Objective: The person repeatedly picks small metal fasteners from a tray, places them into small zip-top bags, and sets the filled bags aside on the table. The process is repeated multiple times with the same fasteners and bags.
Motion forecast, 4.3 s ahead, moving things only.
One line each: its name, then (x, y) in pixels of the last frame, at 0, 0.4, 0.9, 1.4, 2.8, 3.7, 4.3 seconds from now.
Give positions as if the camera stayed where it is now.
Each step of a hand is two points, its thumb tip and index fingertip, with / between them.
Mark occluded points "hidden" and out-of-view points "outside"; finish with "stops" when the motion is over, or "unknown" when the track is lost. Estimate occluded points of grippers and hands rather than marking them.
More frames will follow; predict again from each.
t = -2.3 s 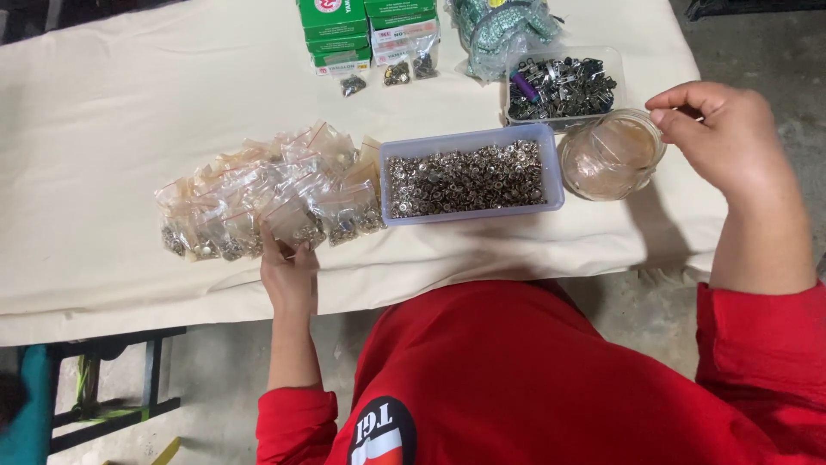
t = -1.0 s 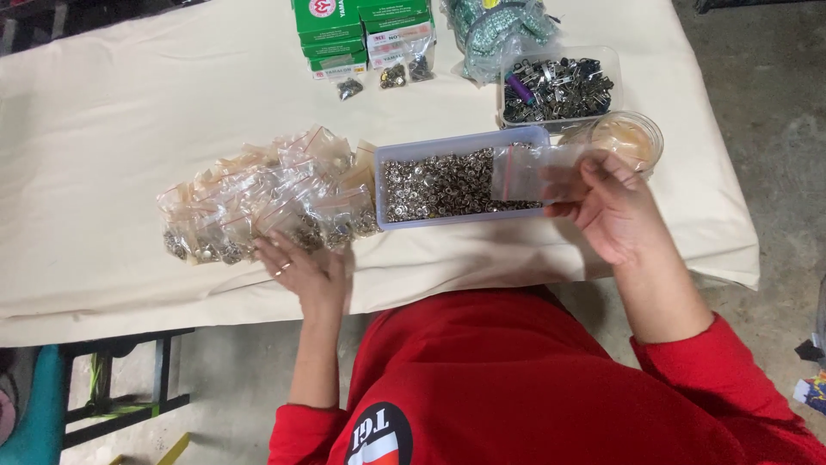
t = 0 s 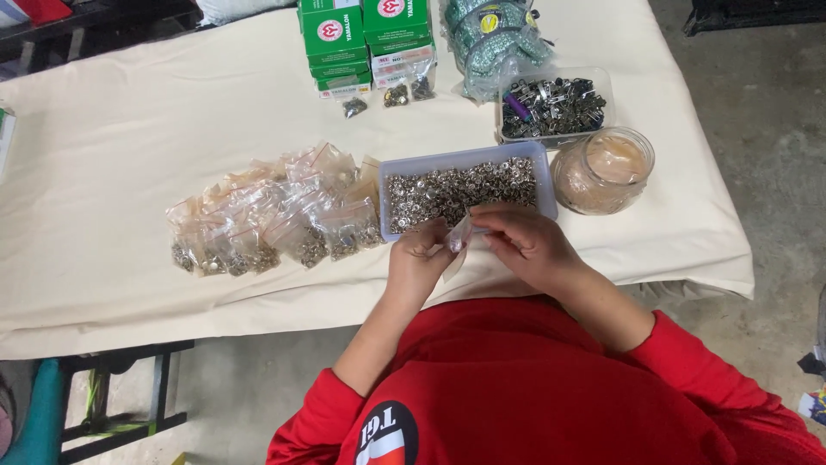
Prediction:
small clear zip-top bag: (458, 242) (462, 237) (459, 234) (454, 258) (415, 185) (431, 191) (434, 192)
left hand: (461, 246)/(454, 236) (470, 253)/(460, 246) (459, 245)/(451, 247) (464, 256)/(476, 239) (434, 187)/(416, 160) (451, 205)/(432, 173) (454, 205)/(436, 173)
right hand: (482, 236)/(469, 216) (478, 243)/(478, 234) (469, 242)/(477, 238) (461, 254)/(457, 253) (461, 215)/(437, 209) (468, 184)/(463, 174) (482, 177)/(477, 169)

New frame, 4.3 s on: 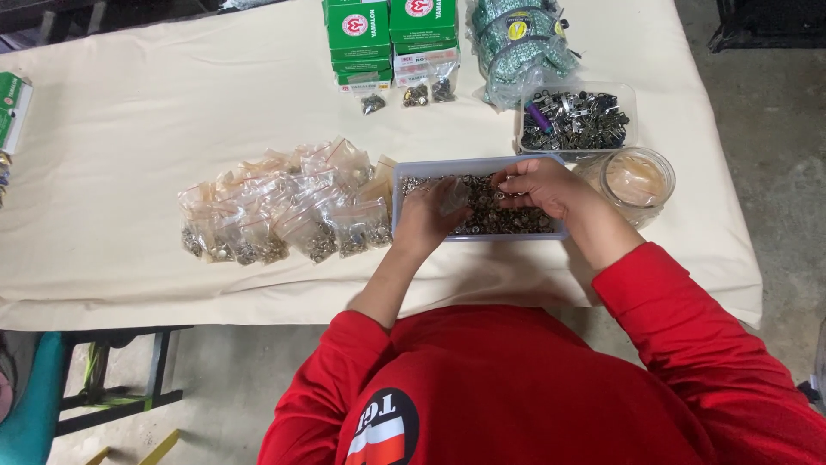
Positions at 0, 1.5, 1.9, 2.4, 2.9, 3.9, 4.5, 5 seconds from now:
pinch of small metal fasteners: (502, 189) (479, 178) (479, 178) (475, 184) (470, 184) (474, 179) (477, 180) (468, 188)
right hand: (501, 187)/(496, 178) (475, 188)/(466, 178) (485, 175)/(476, 166) (477, 180)/(465, 172) (477, 186)/(465, 174) (485, 183)/(468, 169) (484, 182)/(470, 169) (471, 184)/(466, 175)

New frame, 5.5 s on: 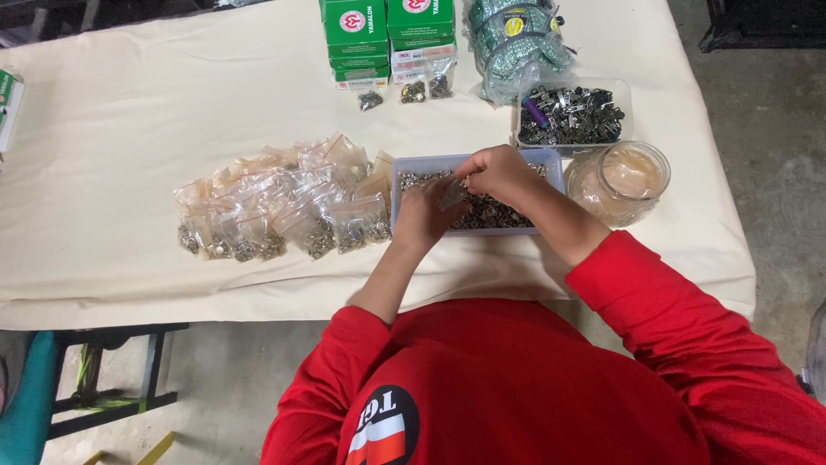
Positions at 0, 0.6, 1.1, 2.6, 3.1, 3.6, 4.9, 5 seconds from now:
pinch of small metal fasteners: hidden hidden hidden (489, 181) (472, 175) stops
right hand: (470, 181)/(462, 174) (467, 176)/(457, 169) (466, 182)/(456, 175) (488, 189)/(484, 175) (474, 184)/(469, 171) (470, 186)/(465, 174) (481, 179)/(469, 167) (476, 180)/(461, 171)

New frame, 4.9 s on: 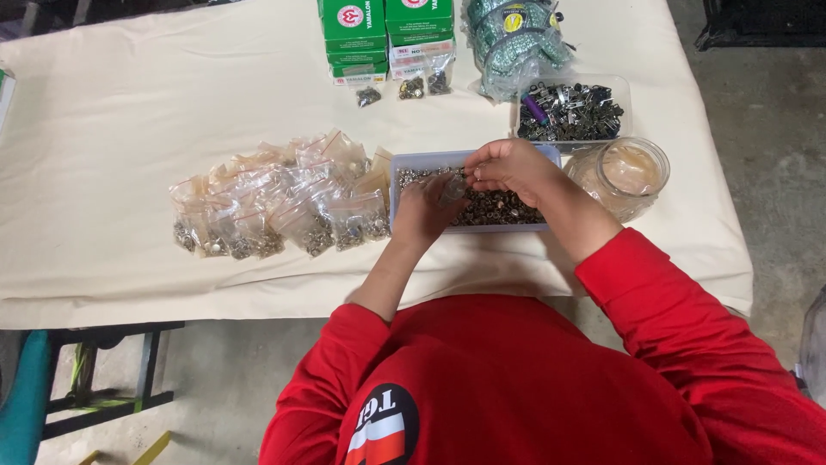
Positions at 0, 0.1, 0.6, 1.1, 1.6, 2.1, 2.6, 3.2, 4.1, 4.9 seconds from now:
pinch of small metal fasteners: hidden hidden hidden hidden hidden (486, 188) (496, 167) (470, 169) (467, 176) (466, 176)
right hand: (479, 176)/(468, 164) (474, 176)/(459, 167) (471, 174)/(462, 165) (470, 178)/(448, 172) (490, 181)/(482, 183) (489, 197)/(486, 194) (502, 161)/(492, 155) (470, 172)/(467, 164) stops

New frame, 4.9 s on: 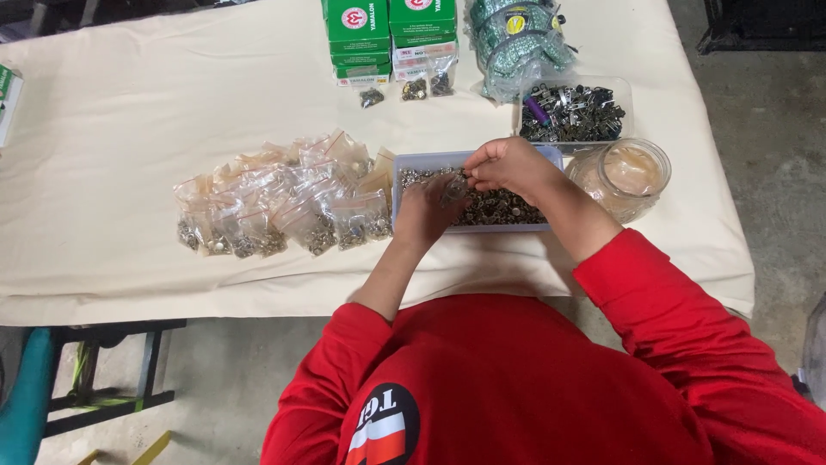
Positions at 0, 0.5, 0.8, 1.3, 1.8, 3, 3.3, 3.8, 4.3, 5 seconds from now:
pinch of small metal fasteners: hidden hidden hidden (492, 185) (487, 175) (463, 178) (459, 175) hidden hidden hidden
left hand: (468, 201)/(455, 176) (468, 198)/(458, 176) (467, 200)/(454, 173) (467, 202)/(453, 175) (471, 201)/(454, 175) (467, 198)/(453, 177) (469, 197)/(455, 175) (469, 196)/(454, 178) (467, 202)/(463, 179) (468, 211)/(459, 211)
right hand: (475, 174)/(464, 166) (467, 179)/(457, 176) (508, 203)/(513, 201) (490, 195)/(484, 187) (497, 177)/(484, 166) (471, 184)/(456, 172) (470, 179)/(457, 165) (470, 180)/(454, 171) (474, 186)/(458, 183) (461, 172)/(451, 156)

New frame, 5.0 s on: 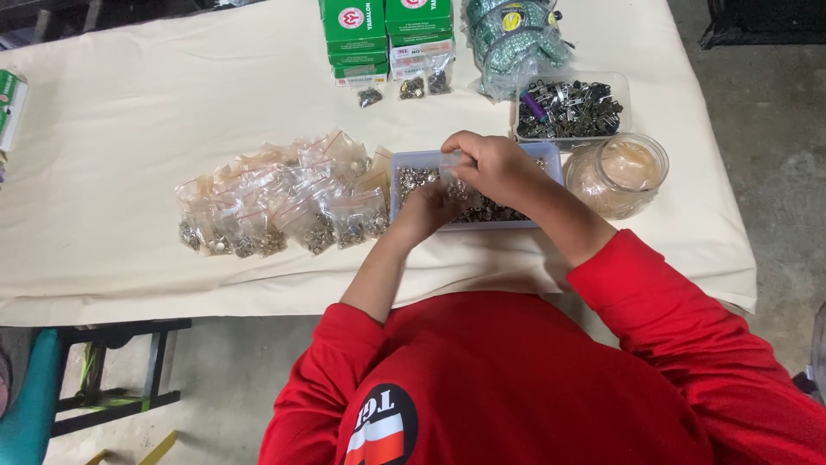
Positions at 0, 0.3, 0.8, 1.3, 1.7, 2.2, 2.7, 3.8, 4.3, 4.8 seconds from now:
small clear zip-top bag: (456, 178) (447, 186) (314, 196) (274, 222) (272, 221) (270, 213) (261, 219) stops
small clear zip-top bag: hidden hidden hidden hidden hidden hidden hidden (481, 227) (468, 227) (456, 261)
left hand: (465, 208)/(457, 209) (460, 190)/(460, 196) (344, 202)/(342, 202) (284, 245)/(271, 233) (281, 254)/(248, 235) (272, 244)/(246, 223) (260, 251)/(232, 233) (478, 241)/(470, 208) (465, 235)/(453, 236) (455, 252)/(476, 250)
right hand: (457, 169)/(446, 153) (460, 184)/(454, 175) (500, 213)/(490, 183) (541, 241)/(530, 206) (552, 248)/(540, 211) (647, 173)/(646, 152) (620, 159)/(610, 166) (498, 212)/(494, 206) (485, 226)/(474, 209) (474, 254)/(468, 254)

